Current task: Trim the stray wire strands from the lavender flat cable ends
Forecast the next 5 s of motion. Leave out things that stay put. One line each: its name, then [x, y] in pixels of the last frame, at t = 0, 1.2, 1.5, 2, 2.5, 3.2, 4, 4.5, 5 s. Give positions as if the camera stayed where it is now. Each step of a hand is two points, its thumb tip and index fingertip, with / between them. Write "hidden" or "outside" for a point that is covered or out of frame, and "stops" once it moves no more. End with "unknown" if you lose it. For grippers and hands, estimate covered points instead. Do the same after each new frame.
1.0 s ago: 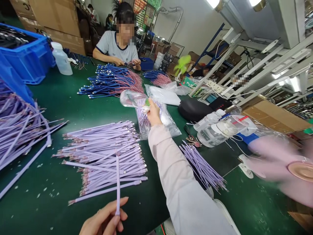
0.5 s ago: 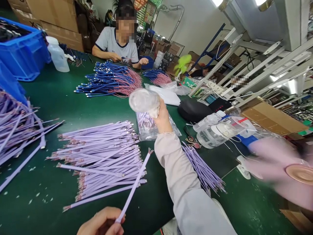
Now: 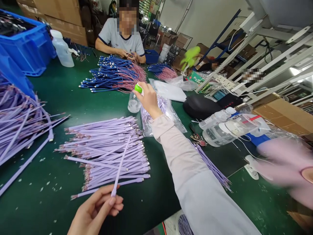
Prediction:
lavender flat cable: [121, 164] [128, 164] [132, 166] [129, 178] [129, 178] [131, 179] [135, 181] [126, 198] [122, 156]
small white wiping cloth: hidden [122, 195] [132, 182] [117, 193] [114, 197] [115, 194] [119, 190] [134, 200] [161, 175]
left hand: [117, 192]/[118, 189] [116, 191]/[121, 196] [117, 190]/[123, 194] [118, 194]/[122, 203] [119, 194]/[121, 206] [119, 196]/[120, 209] [123, 187]/[121, 206] [112, 197]/[112, 202] [126, 169]/[120, 171]
right hand: [134, 89]/[136, 84] [116, 183]/[122, 187] [129, 173]/[130, 177] [118, 190]/[121, 195] [118, 193]/[120, 196] [120, 190]/[121, 196] [124, 188]/[122, 192] [134, 201]/[131, 203] [161, 158]/[161, 161]

